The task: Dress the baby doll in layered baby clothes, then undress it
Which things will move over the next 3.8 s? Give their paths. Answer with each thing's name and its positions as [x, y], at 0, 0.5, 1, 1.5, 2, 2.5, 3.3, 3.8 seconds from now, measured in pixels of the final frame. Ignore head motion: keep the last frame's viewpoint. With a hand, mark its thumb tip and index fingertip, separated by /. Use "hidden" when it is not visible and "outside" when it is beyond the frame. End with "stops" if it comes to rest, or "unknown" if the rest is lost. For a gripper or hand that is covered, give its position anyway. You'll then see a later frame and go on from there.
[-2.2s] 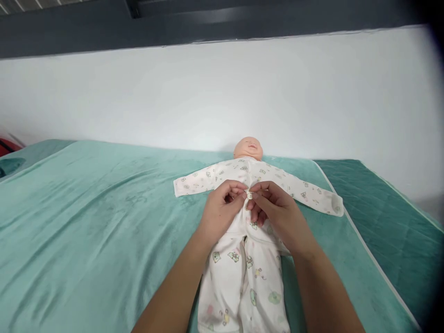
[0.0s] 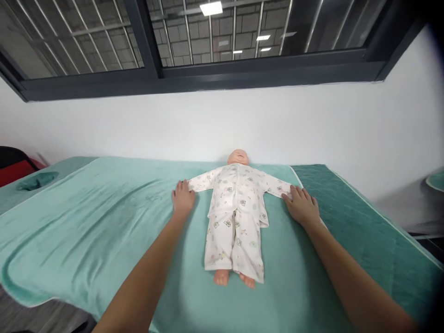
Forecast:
left hand: [190, 191]/[185, 181] [185, 190]/[184, 179] [187, 188]/[187, 176] [188, 186]/[185, 175] [183, 183]/[183, 175] [180, 184]/[181, 176] [182, 192]/[185, 185] [210, 258]/[217, 242]
right hand: [286, 194]/[293, 187] [285, 194]/[292, 186] [299, 192]/[305, 190] [297, 188]/[300, 186] [304, 188]/[301, 184] [304, 191]/[298, 186] [307, 195]/[307, 189] [262, 262]/[256, 246]

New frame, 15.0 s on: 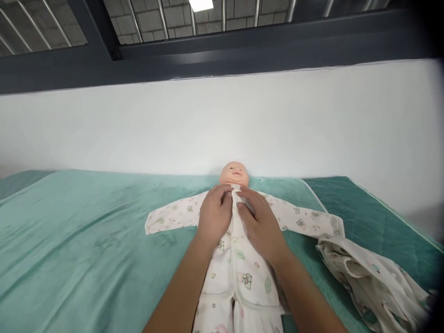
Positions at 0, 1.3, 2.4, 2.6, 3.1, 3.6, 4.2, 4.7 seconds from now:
left hand: [228, 195]/[237, 190] [227, 197]/[240, 190] [227, 196]/[239, 191] [228, 197]/[238, 191] [228, 198]/[239, 196] [229, 221]/[239, 210] stops
right hand: [242, 205]/[236, 195] [243, 205]/[237, 197] [243, 205]/[241, 189] [243, 205]/[240, 189] [241, 206]/[236, 190] [249, 224]/[246, 205] [245, 232]/[239, 220] [247, 233]/[238, 220]

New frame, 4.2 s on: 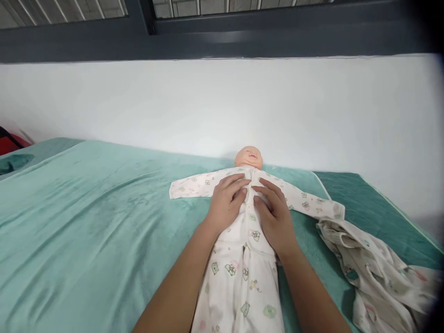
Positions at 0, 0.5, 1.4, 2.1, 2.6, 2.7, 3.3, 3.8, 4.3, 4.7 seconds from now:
left hand: [244, 189]/[254, 182] [244, 189]/[254, 181] [245, 189]/[255, 183] [245, 189]/[255, 183] [245, 189]/[255, 183] [245, 189]/[255, 184] [245, 190]/[254, 185] [250, 191]/[253, 183] [250, 192]/[255, 183] [250, 195]/[253, 199]
right hand: [258, 199]/[253, 190] [259, 199]/[252, 189] [256, 200]/[249, 183] [258, 198]/[253, 184] [259, 199]/[253, 185] [258, 199]/[253, 186] [257, 200]/[249, 187] [257, 199]/[254, 184] [258, 199]/[253, 188] [259, 200]/[257, 203]

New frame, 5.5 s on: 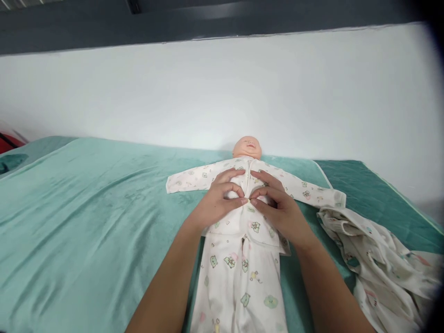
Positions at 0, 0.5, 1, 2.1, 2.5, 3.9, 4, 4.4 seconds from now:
white patterned baby shirt: [247, 194] [247, 194] [247, 194] [285, 189] [281, 189] [270, 181] [271, 181] [280, 193]
left hand: [248, 199]/[245, 203] [245, 197]/[244, 202] [245, 198]/[246, 204] [192, 169]/[189, 173] [208, 173]/[206, 168] [216, 173]/[232, 162] [215, 174]/[230, 162] [212, 176]/[220, 164]
right hand: [253, 199]/[252, 200] [253, 201]/[252, 202] [250, 202]/[252, 203] [326, 183]/[335, 193] unknown

